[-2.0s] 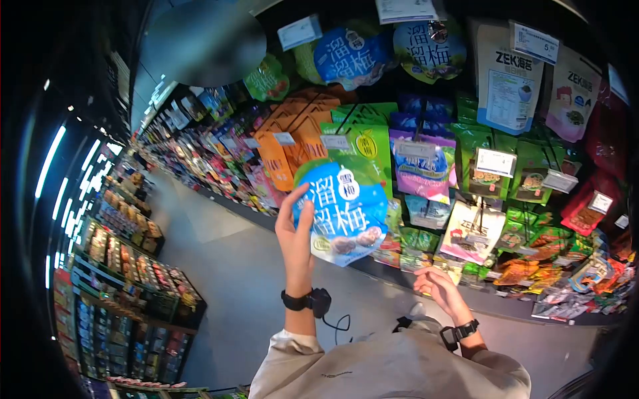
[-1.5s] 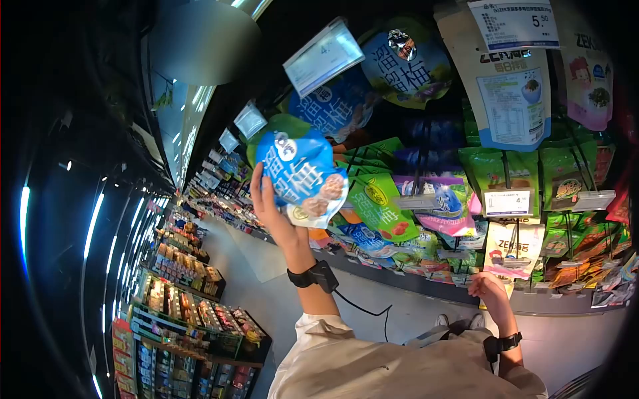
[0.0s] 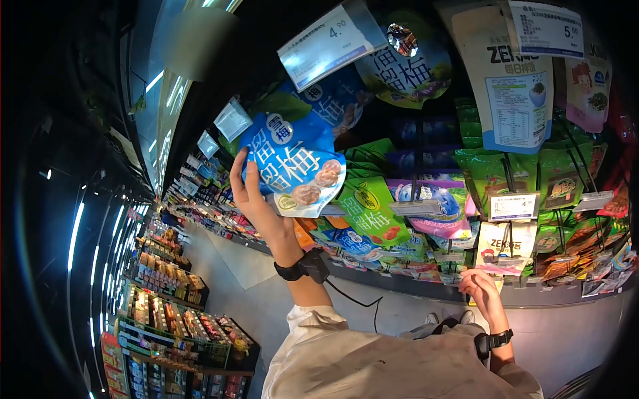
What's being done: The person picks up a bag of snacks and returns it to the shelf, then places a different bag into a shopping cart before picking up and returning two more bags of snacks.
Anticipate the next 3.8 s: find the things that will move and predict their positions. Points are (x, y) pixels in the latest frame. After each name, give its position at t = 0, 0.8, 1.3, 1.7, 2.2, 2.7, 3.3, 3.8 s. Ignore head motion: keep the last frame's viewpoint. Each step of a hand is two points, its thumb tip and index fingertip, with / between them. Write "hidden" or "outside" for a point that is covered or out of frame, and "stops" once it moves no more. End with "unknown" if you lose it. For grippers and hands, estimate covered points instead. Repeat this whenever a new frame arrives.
blue round plum snack pouch: (293, 158) (290, 154) (286, 154) (300, 145) (314, 117) (312, 120) (312, 120) hidden
left hand: (249, 163)/(244, 150) (251, 157)/(245, 146) (246, 154)/(248, 139) (260, 142)/(261, 128) (291, 145)/(277, 127) (304, 213)/(305, 201) (427, 275)/(437, 271) (576, 367)/(577, 362)
right hand: (478, 275)/(464, 275) (480, 275)/(466, 274) (476, 274)/(463, 273) (476, 273)/(462, 273) (474, 274)/(461, 272) (458, 299)/(449, 295) (495, 364)/(487, 355) unknown

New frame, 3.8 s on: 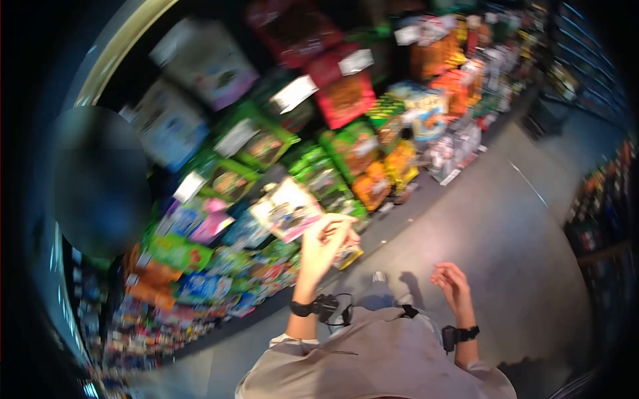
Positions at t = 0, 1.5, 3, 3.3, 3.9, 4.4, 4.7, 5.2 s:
right hand: (450, 268)/(438, 266) (585, 134)/(581, 132) (592, 91)/(590, 91) (587, 84)/(585, 85) (571, 79)/(571, 79) (565, 85)/(564, 85) (560, 87)/(559, 85) (565, 70)/(565, 70)

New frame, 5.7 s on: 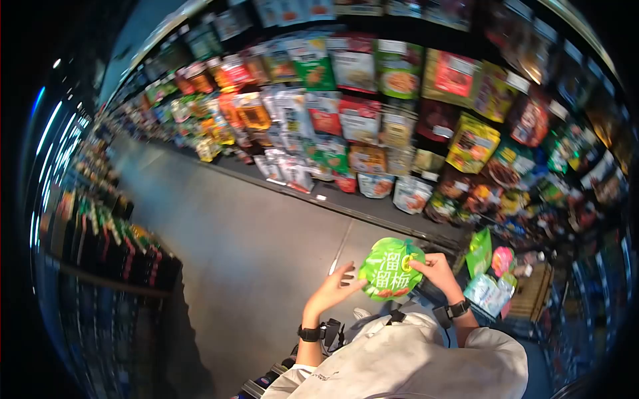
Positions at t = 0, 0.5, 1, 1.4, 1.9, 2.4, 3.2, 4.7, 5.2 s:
green round plum snack pouch: (390, 269) (293, 243) (254, 168) (200, 159) (174, 154) (160, 133) (143, 133) (134, 88) (134, 85)
left hand: (360, 278)/(355, 266) (278, 262)/(281, 259) (237, 170)/(240, 174) (184, 158)/(188, 158) (159, 152)/(165, 155) (150, 130)/(152, 129) (142, 133)/(140, 129) (134, 88)/(131, 85) (134, 85)/(130, 82)
right hand: (412, 264)/(413, 269) (305, 224)/(306, 234) (269, 152)/(270, 168) (210, 144)/(209, 154) (180, 139)/(180, 150) (165, 126)/(167, 133) (144, 127)/(145, 133) (153, 104)/(152, 109) (153, 104)/(152, 108)

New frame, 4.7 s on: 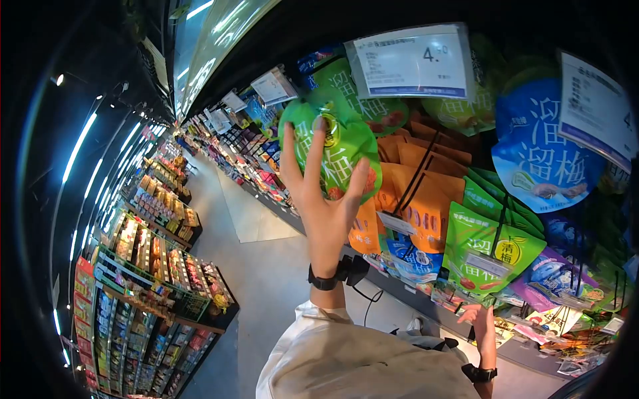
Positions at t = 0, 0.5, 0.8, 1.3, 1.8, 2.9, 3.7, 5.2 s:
green round plum snack pouch: (332, 152) (325, 120) (321, 120) (320, 120) (326, 122) (330, 123) (350, 110) hidden
left hand: (364, 165)/(322, 125) (356, 130)/(308, 96) (349, 133)/(304, 98) (340, 134)/(297, 95) (348, 135)/(308, 93) (349, 133)/(313, 92) (383, 132)/(340, 78) unknown

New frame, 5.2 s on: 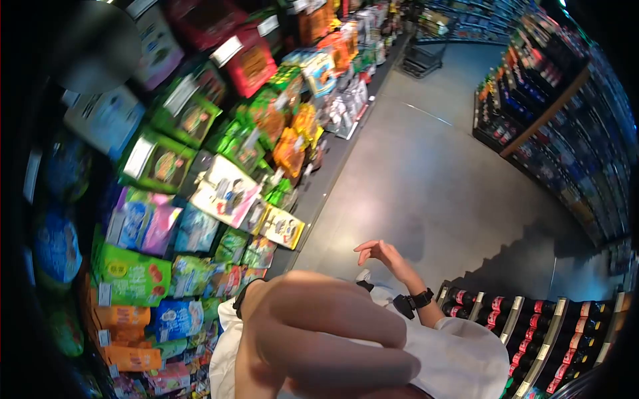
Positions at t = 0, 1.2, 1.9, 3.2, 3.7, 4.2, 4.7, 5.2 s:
sky-blue and lime pouch with purple plums: hidden hidden hidden (433, 14) (431, 28) (429, 17) (439, 13) (468, 27)
left hand: (405, 376)/(400, 392) (488, 24)/(485, 5) (484, 2)/(487, 2) outside outside outside (456, 9)/(453, 12) (472, 26)/(471, 28)
right hand: (381, 239)/(358, 251) (477, 83)/(463, 85) (478, 43)/(470, 44) (437, 14)/(436, 15) (431, 27)/(431, 27) (430, 15)/(430, 16) (439, 9)/(438, 10) (467, 23)/(463, 25)

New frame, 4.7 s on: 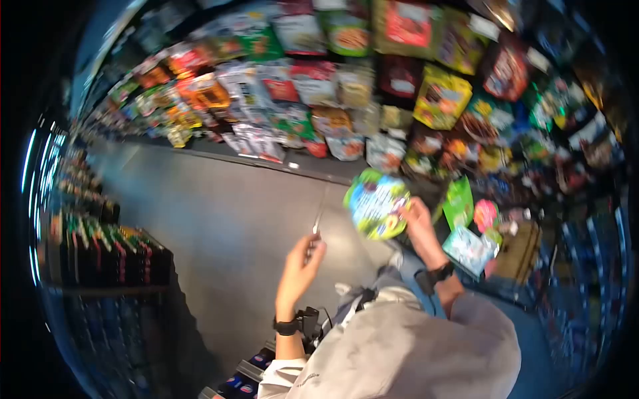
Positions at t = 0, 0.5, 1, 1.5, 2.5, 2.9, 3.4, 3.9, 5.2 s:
sky-blue and lime pouch with purple plums: (378, 204) (238, 267) (189, 203) (152, 186) (121, 153) (116, 154) (107, 154) (104, 144) (103, 97)
left hand: (324, 246)/(318, 236) (211, 264)/(214, 262) (168, 192)/(170, 192) (140, 184)/(140, 184) (115, 156)/(116, 155) (112, 154)/(113, 153) (105, 156)/(106, 156) (101, 143)/(101, 145) (97, 95)/(98, 92)
right hand: (400, 206)/(401, 206) (252, 271)/(250, 254) (198, 188)/(201, 193) (154, 173)/(160, 178) (123, 144)/(127, 145) (117, 146)/(120, 148) (106, 148)/(108, 150) (106, 138)/(108, 139) (122, 117)/(123, 120)

